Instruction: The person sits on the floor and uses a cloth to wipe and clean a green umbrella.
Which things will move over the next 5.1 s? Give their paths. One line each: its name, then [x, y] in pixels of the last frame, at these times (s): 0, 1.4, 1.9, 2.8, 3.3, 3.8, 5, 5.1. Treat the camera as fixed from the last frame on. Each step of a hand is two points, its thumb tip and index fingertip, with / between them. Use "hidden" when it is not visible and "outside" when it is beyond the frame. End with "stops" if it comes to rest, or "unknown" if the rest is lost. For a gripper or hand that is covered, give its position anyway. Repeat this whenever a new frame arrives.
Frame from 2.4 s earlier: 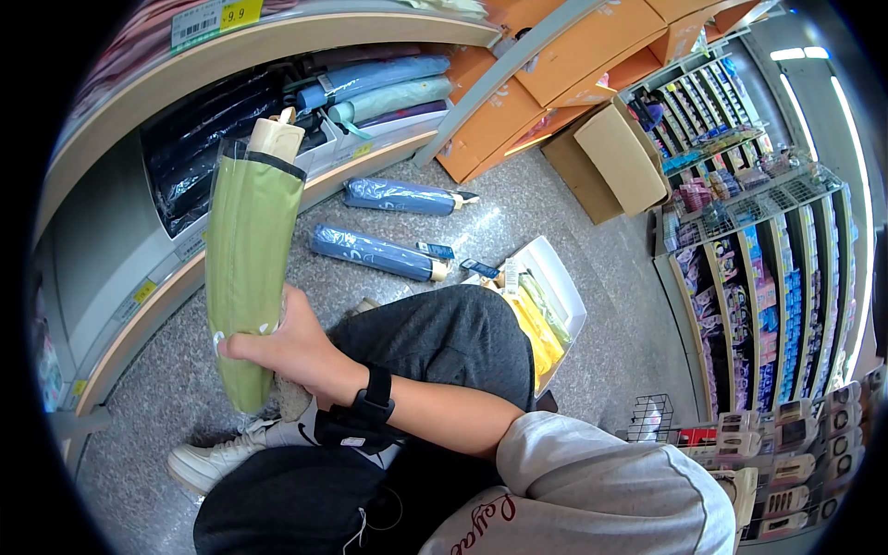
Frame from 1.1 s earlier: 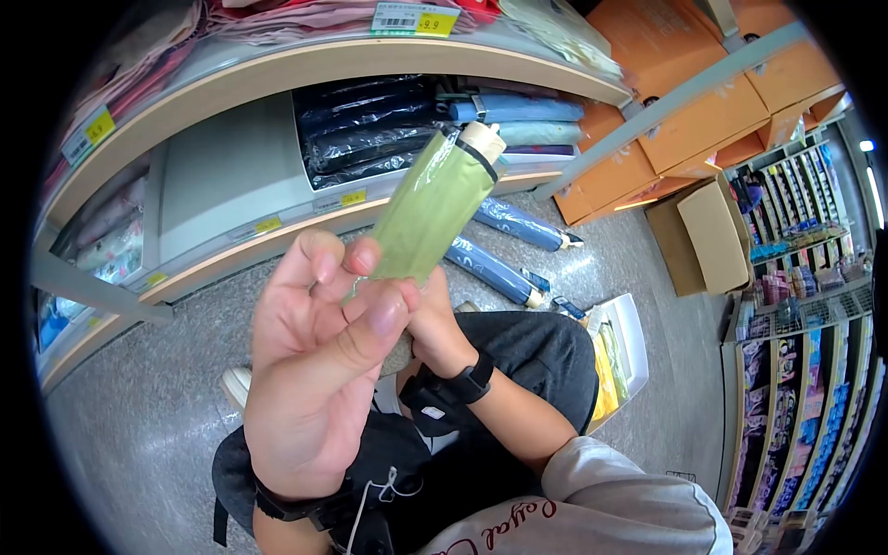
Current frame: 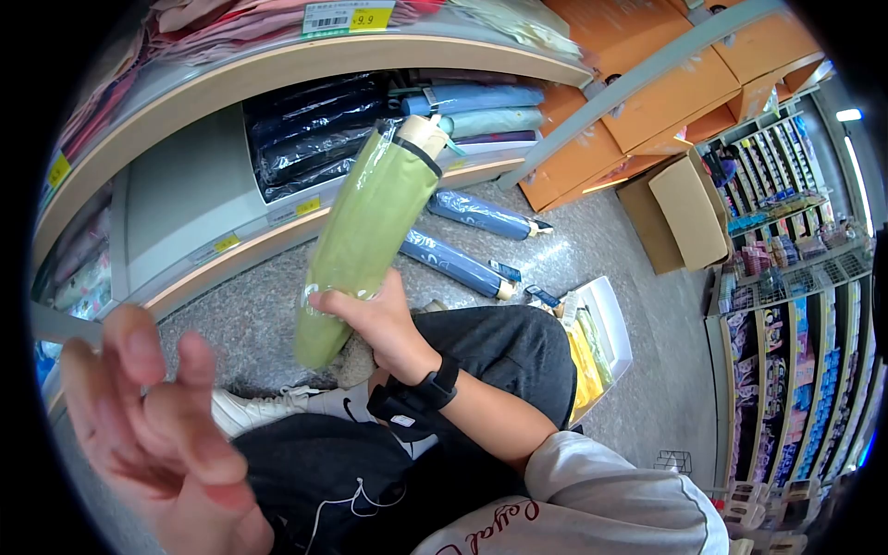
green folded umbrella: [364, 239] hidden [382, 229] [453, 222] [287, 303] [277, 308] [257, 322] [255, 319]
gray-beige cleaning cloth: [355, 361] hidden [369, 360] [413, 372] [363, 299] [390, 245] [352, 352] [356, 347]

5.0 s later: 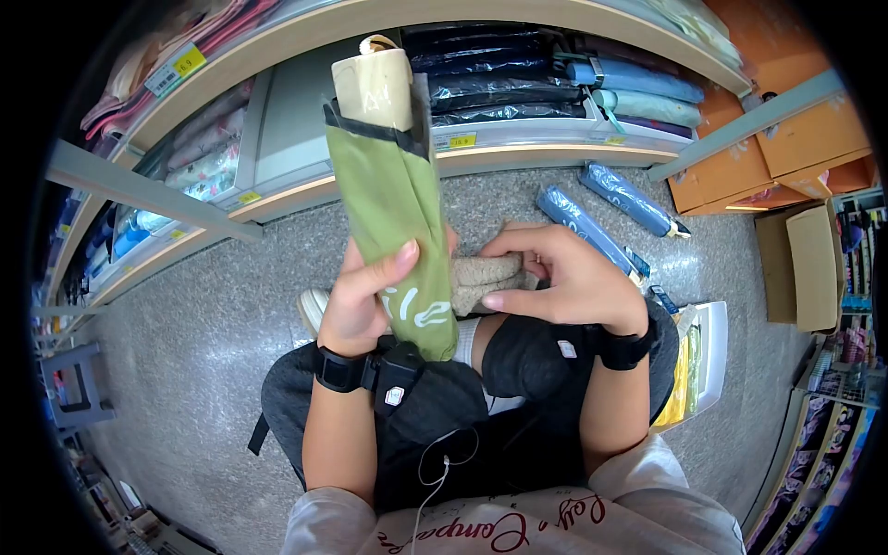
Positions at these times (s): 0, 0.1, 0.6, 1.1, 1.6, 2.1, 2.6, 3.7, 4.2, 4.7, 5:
green folded umbrella: [397, 222] [395, 219] [416, 215] [396, 211] [382, 212] [396, 214] [465, 280] [451, 289] stops
gray-beige cleaning cloth: [486, 280] [489, 278] [508, 253] [556, 231] [569, 227] [576, 225] [661, 239] [551, 207] [509, 205] [479, 208] [478, 193]
left hand: [412, 240]/[433, 214] [410, 227]/[426, 201] [428, 225]/[435, 202] [408, 206]/[415, 192] [396, 191]/[398, 186] [421, 207]/[412, 197] [466, 289]/[471, 258] [426, 184]/[430, 165] [347, 178]/[341, 157] [343, 177]/[344, 167] [362, 184]/[368, 175]
right hand: [501, 299]/[487, 262] [510, 284]/[502, 257] [552, 202]/[556, 194] [671, 172]/[669, 169] [697, 178]/[695, 174] [695, 178]/[691, 174] [774, 231]/[767, 221] [687, 177]/[673, 166] [660, 168]/[660, 163] [634, 167]/[636, 167] [614, 168]/[619, 168]

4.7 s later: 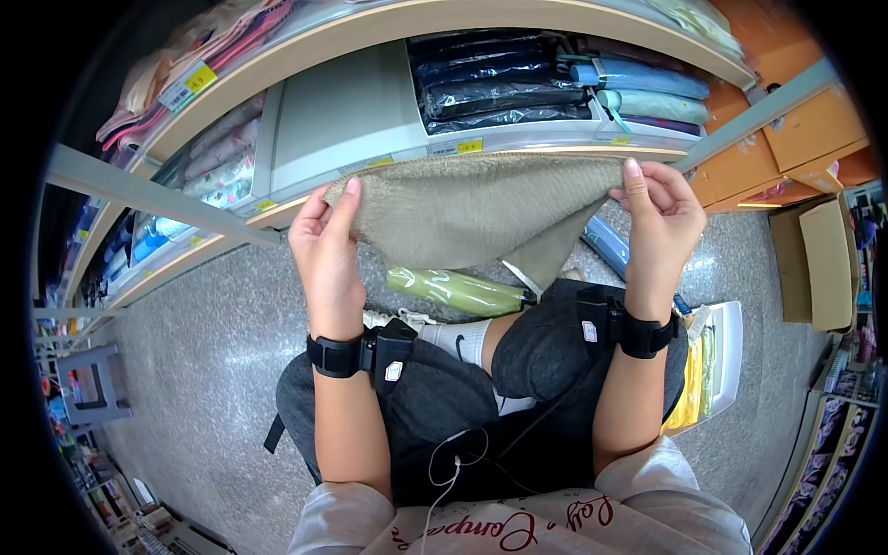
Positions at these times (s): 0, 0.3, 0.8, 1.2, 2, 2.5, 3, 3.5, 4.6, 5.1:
gray-beige cleaning cloth: [479, 211] [478, 197] [474, 209] [478, 212] [513, 191] [527, 309] [503, 317] [503, 321] [463, 230] [472, 226]
left hand: [350, 185]/[351, 176] [369, 192]/[374, 183] [371, 187]/[378, 179] [369, 192]/[376, 184] [366, 191]/[372, 202] [485, 261]/[493, 277] [493, 265]/[482, 246] [496, 282]/[479, 257] [394, 206]/[373, 194] [385, 205]/[363, 192]
right hand: [631, 165]/[635, 166] [612, 167]/[617, 167] [603, 167]/[609, 171] [617, 165]/[618, 175] [683, 177]/[692, 166] [568, 187]/[565, 180] [494, 250]/[497, 231] [492, 269]/[496, 245] [549, 219]/[560, 208] [566, 199]/[592, 169]

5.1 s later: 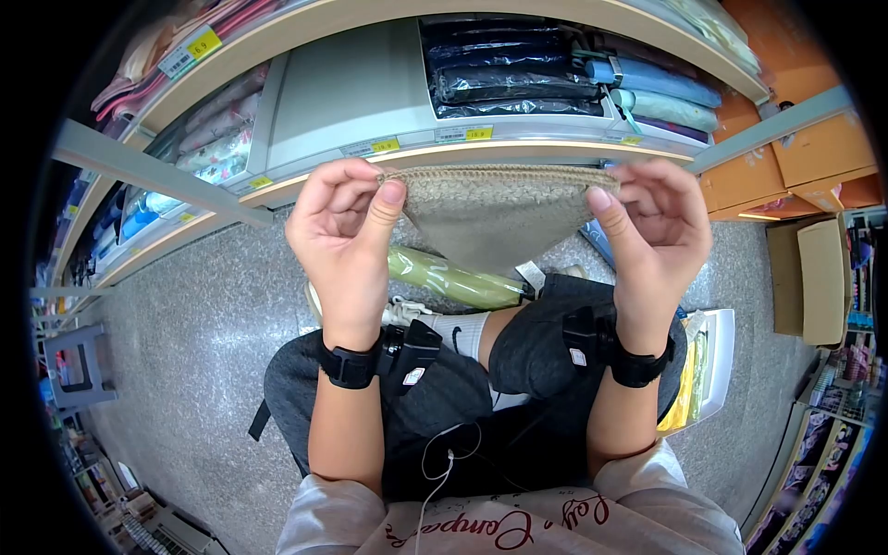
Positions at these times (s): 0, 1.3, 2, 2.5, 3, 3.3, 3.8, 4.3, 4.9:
gray-beige cleaning cloth: [494, 215] [447, 189] [484, 227] [465, 222] [472, 204] [472, 200] [484, 233] [506, 213] [467, 184]
left hand: [400, 185]/[376, 170] [408, 228]/[366, 115] [454, 197]/[392, 117] [420, 185]/[380, 122] [412, 197]/[404, 159] [409, 202]/[410, 164] [414, 183]/[413, 167] [441, 199]/[424, 163] [398, 167]/[400, 139]
right hand: [592, 194]/[621, 167] [512, 279]/[506, 264] [566, 212]/[581, 140] [542, 210]/[547, 166] [546, 197]/[553, 156] [554, 196]/[551, 164] [559, 176]/[563, 167] [583, 166]/[594, 168] [529, 213]/[531, 157]

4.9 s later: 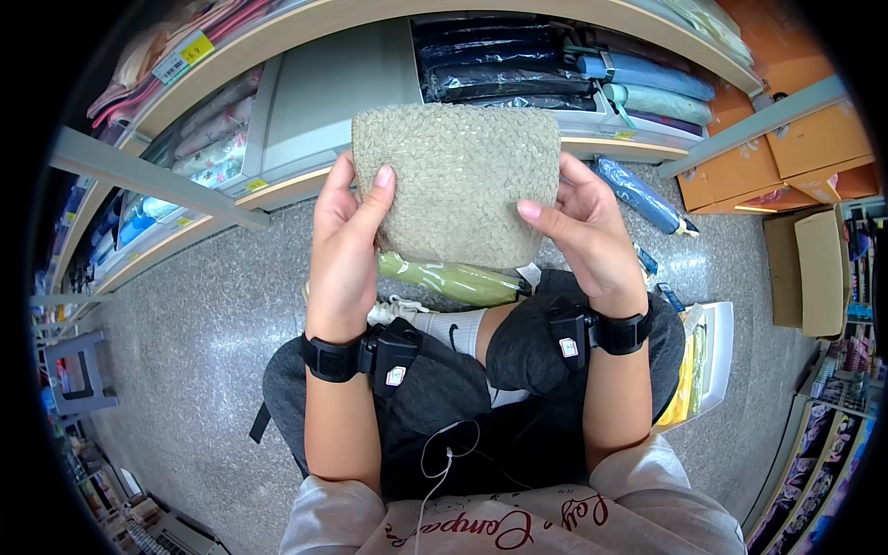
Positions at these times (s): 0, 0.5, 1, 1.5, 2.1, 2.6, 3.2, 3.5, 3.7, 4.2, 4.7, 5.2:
green folded umbrella: [452, 280] [452, 280] [452, 280] [452, 280] [452, 280] [452, 280] hidden hidden hidden [455, 279] [456, 279] [464, 198]
gray-beige cleaning cloth: [458, 180] [479, 202] [476, 195] [480, 196] [472, 212] [475, 221] [494, 244] [488, 252] [485, 250] [599, 176] [694, 177] [634, 156]
left hand: [388, 165]/[391, 138] [427, 191]/[405, 139] [427, 210]/[398, 139] [409, 208]/[404, 161] [422, 211]/[403, 180] [407, 187]/[409, 153] [435, 200]/[472, 186] [477, 217]/[492, 193] [462, 218]/[456, 184] [442, 281]/[459, 260] [455, 292]/[465, 268] [491, 208]/[480, 192]
right hand: [520, 208]/[521, 152] [539, 190]/[541, 141] [545, 200]/[545, 137] [553, 207]/[548, 161] [536, 216]/[536, 189] [513, 251]/[510, 200] [530, 263]/[508, 192] [499, 271]/[484, 182] [493, 269]/[482, 185] [622, 173]/[607, 142] [727, 188]/[707, 147] [622, 166]/[661, 130]

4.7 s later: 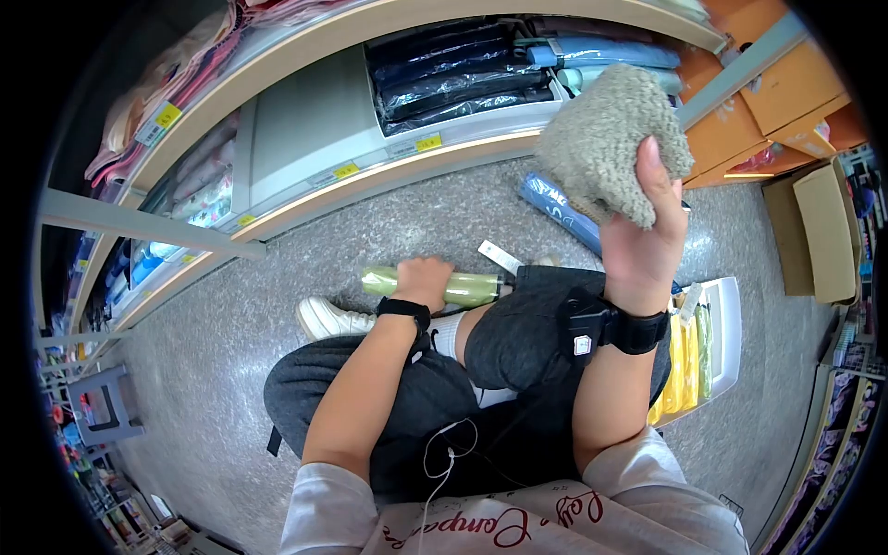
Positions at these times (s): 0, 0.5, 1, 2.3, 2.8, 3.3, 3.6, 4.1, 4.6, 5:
green folded umbrella: [436, 286] [397, 212] [297, 237] [279, 286] [235, 263] [230, 233] [274, 215] [400, 229] [305, 231] [375, 244]
gray-beige cleaning cloth: [613, 146] [541, 139] [396, 256] [425, 308] [382, 323] [410, 280] [393, 280] [480, 171] [406, 296] [441, 205]
left hand: [435, 298]/[444, 274] [426, 217]/[421, 203] [280, 203]/[340, 194] [254, 220]/[286, 205] [208, 230]/[243, 200] [217, 239]/[275, 179] [249, 219]/[301, 178] [364, 217]/[446, 203] [276, 222]/[341, 183] [340, 208]/[418, 192]
right hand: [647, 147]/[631, 109] [524, 152]/[572, 104] [449, 260]/[383, 238] [448, 330]/[405, 278] [415, 339]/[360, 292] [431, 261]/[392, 233] [396, 282]/[387, 241] [491, 156]/[487, 146] [402, 280]/[397, 256] [449, 181]/[442, 174]

